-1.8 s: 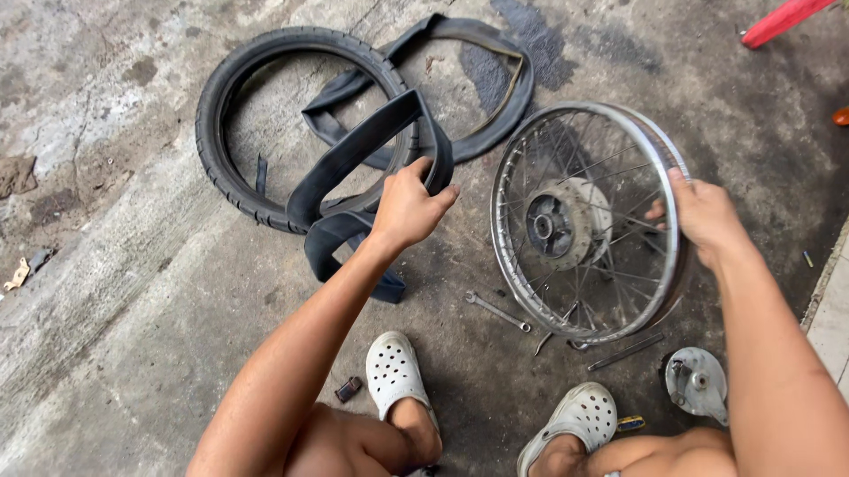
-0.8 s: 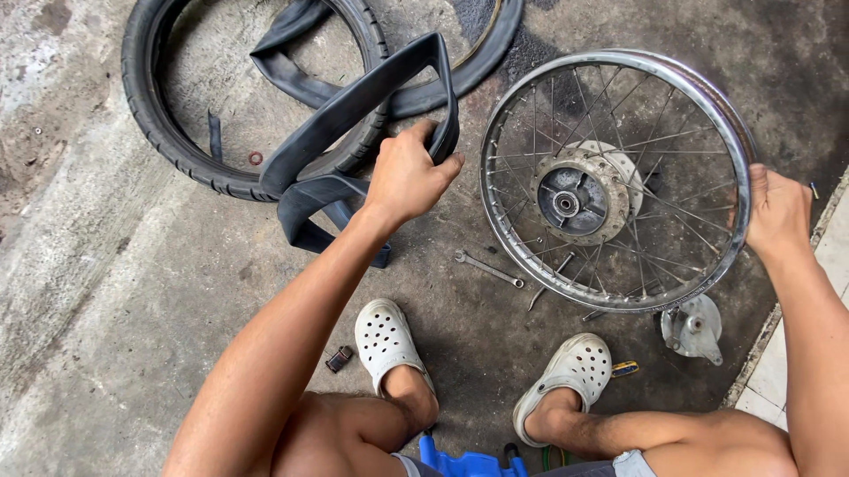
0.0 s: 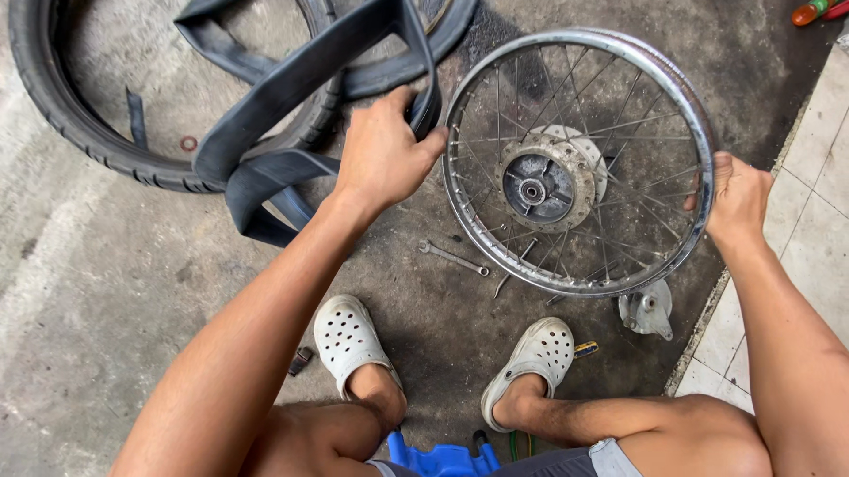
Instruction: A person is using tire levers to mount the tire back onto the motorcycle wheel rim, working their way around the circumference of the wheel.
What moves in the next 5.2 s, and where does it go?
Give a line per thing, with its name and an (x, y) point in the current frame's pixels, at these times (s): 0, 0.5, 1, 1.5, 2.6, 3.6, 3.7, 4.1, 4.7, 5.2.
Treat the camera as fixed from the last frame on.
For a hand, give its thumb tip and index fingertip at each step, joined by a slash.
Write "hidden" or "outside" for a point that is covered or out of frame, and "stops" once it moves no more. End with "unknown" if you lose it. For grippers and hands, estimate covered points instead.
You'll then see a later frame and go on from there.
spoked metal wheel rim: (577, 164) (567, 154) (545, 150) (529, 148) (521, 184) (540, 181) (540, 189) (536, 189) (553, 194) (554, 199)
black rubber inner tube: (312, 119) (306, 134) (296, 138) (278, 137) (388, 110) (380, 53) (409, 75) (417, 84) (444, 90) (437, 98)
left hand: (443, 136)/(428, 120) (463, 127)/(443, 121) (456, 120)/(431, 120) (438, 108)/(419, 107) (525, 116)/(526, 109) (510, 98)/(491, 45) (510, 131)/(510, 88) (491, 152)/(494, 97) (523, 152)/(504, 109) (528, 156)/(507, 110)
right hand: (721, 156)/(696, 193) (713, 129)/(685, 165) (653, 103)/(653, 139) (610, 108)/(616, 118) (543, 136)/(554, 118) (560, 161)/(551, 149) (545, 152)/(533, 132) (522, 139)/(528, 122) (532, 161)/(543, 135) (543, 165)/(552, 133)

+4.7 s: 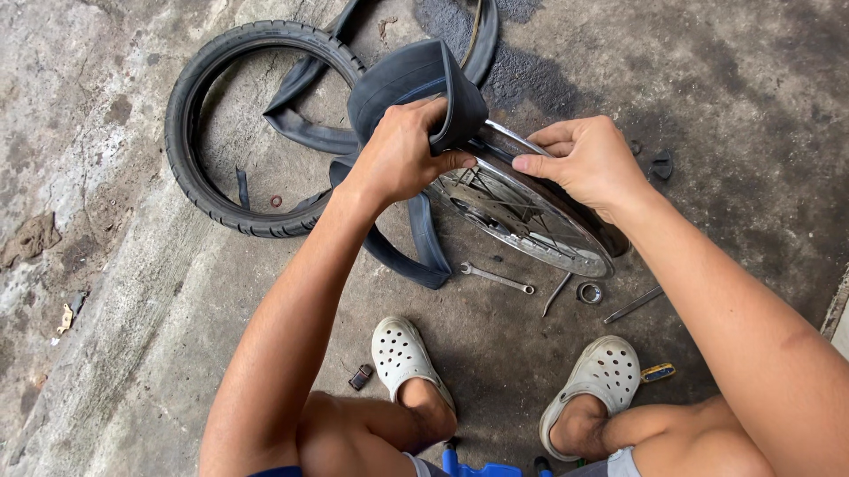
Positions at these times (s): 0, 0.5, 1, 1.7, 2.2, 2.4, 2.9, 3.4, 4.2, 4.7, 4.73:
spoked metal wheel rim: (528, 201) (528, 206) (528, 203) (524, 198) (499, 188) (489, 185) (466, 206) (498, 168) (549, 157) (575, 167) (579, 166)
black rubber inner tube: (405, 133) (402, 139) (398, 136) (395, 138) (381, 132) (376, 126) (358, 140) (360, 144) (399, 138) (379, 141) (379, 138)
left hand: (482, 169)/(458, 138) (487, 172)/(461, 138) (484, 172)/(462, 137) (479, 167)/(455, 134) (439, 156)/(428, 119) (418, 153)/(399, 125) (381, 160)/(360, 138) (417, 152)/(394, 134) (501, 160)/(508, 109) (436, 142)/(411, 123) (436, 142)/(407, 130)
right hand: (508, 176)/(524, 152) (518, 178)/(529, 149) (527, 178)/(539, 150) (526, 173)/(539, 155) (575, 206)/(570, 182) (563, 205)/(561, 201) (520, 253)/(519, 260) (579, 158)/(576, 167) (626, 147)/(635, 92) (550, 217)/(546, 146) (551, 215)/(540, 151)

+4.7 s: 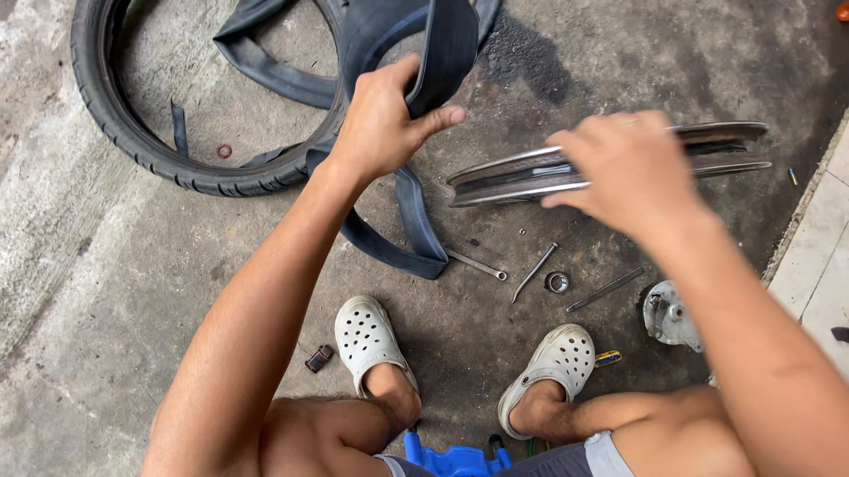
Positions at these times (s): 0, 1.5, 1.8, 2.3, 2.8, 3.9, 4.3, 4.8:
spoked metal wheel rim: (604, 164) (586, 201) (578, 196) (573, 201) (486, 147) (479, 125) (489, 135) (479, 134)
black rubber inner tube: (398, 99) (426, 153) (403, 162) (408, 185) (334, 152) (389, 185) (393, 176) (396, 171)
left hand: (468, 116)/(432, 95) (473, 222)/(477, 157) (450, 205)/(445, 160) (466, 201)/(454, 177) (376, 108)/(346, 105) (465, 170)/(435, 177) (484, 168)/(455, 174) (482, 166)/(460, 170)
right hand: (563, 212)/(564, 143) (558, 225)/(571, 162) (695, 255)/(715, 187) (668, 263)/(676, 255) (573, 186)/(572, 172) (491, 142)/(498, 112) (481, 161)/(488, 134) (487, 139)/(490, 118)

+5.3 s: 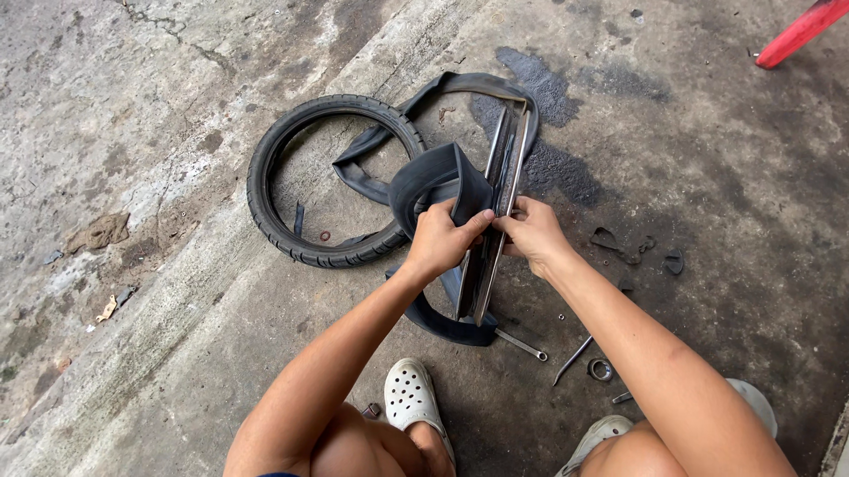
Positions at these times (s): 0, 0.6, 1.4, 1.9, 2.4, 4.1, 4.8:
spoked metal wheel rim: (494, 215) (499, 213) (505, 206) (498, 244) (493, 273) (498, 202) (495, 206)
black rubber inner tube: (442, 228) (486, 219) (522, 215) (442, 232) (397, 242) (18, 423) hidden
right hand: (489, 224)/(494, 215) (502, 205)/(498, 209) (504, 189)/(493, 205) unknown

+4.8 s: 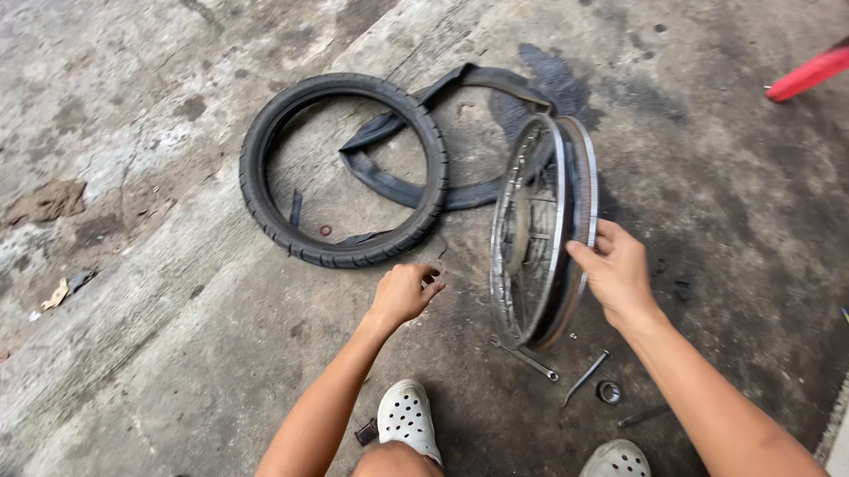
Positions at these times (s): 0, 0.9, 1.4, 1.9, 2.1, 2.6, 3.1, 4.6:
spoked metal wheel rim: (544, 232) (544, 215) (554, 247) (554, 241) (558, 242) (551, 270) (533, 257) (487, 254)
black motorcycle tire: (344, 171) (335, 150) (436, 268) (482, 259) (479, 257) (465, 252) (448, 251) (490, 267)
left hand: (440, 292)/(437, 281) (385, 214)/(353, 190) (433, 195)/(417, 229) (552, 167)/(498, 207) (556, 160)/(502, 203) (499, 155)/(460, 194) (465, 164)/(437, 196) (615, 258)/(568, 256)
right hand: (569, 248)/(586, 226) (580, 235)/(586, 222) (596, 228)/(587, 231) (602, 225)/(586, 227) (598, 223)/(581, 227) (571, 227)/(559, 228) (573, 221)/(556, 224) (610, 243)/(572, 256)

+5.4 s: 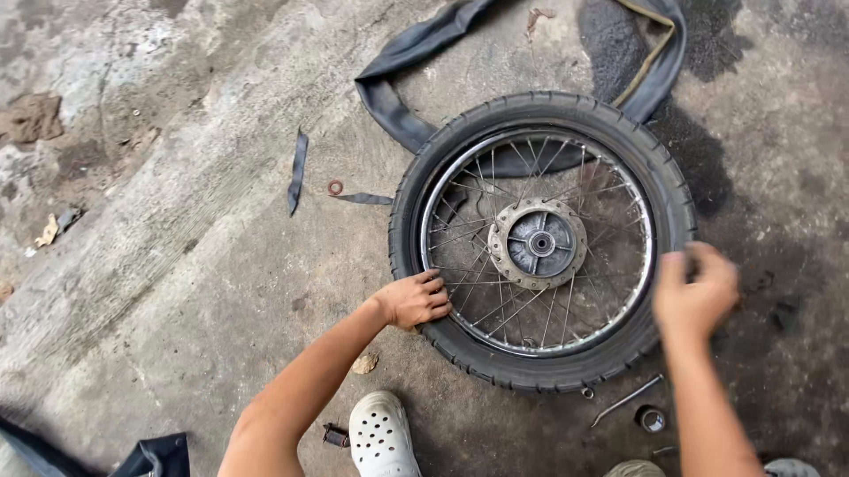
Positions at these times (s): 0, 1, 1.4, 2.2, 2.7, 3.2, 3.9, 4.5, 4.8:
spoked metal wheel rim: (537, 242) (560, 243) (556, 268) (549, 255) (548, 252) (557, 262) (550, 258) (555, 254) (554, 252)
black motorcycle tire: (541, 241) (566, 243) (562, 270) (555, 249) (546, 241) (563, 259) (556, 258) (562, 252) (565, 250)
curved metal tire lever: (626, 400) (626, 400) hidden hidden (711, 431) (627, 339) (516, 217) (506, 212) (493, 183)
left hand: (429, 336)/(452, 312) (442, 304)/(466, 295) (474, 379)/(491, 363) (467, 356)/(468, 313) (475, 274)/(470, 256) (489, 254)/(494, 219) (498, 259)/(490, 211) (496, 250)/(488, 209) (497, 250)/(487, 210)
right hand: (678, 263)/(690, 253) (534, 427)/(528, 350) (601, 418)/(567, 380) (541, 173)/(553, 132) (677, 392)/(682, 408) unknown

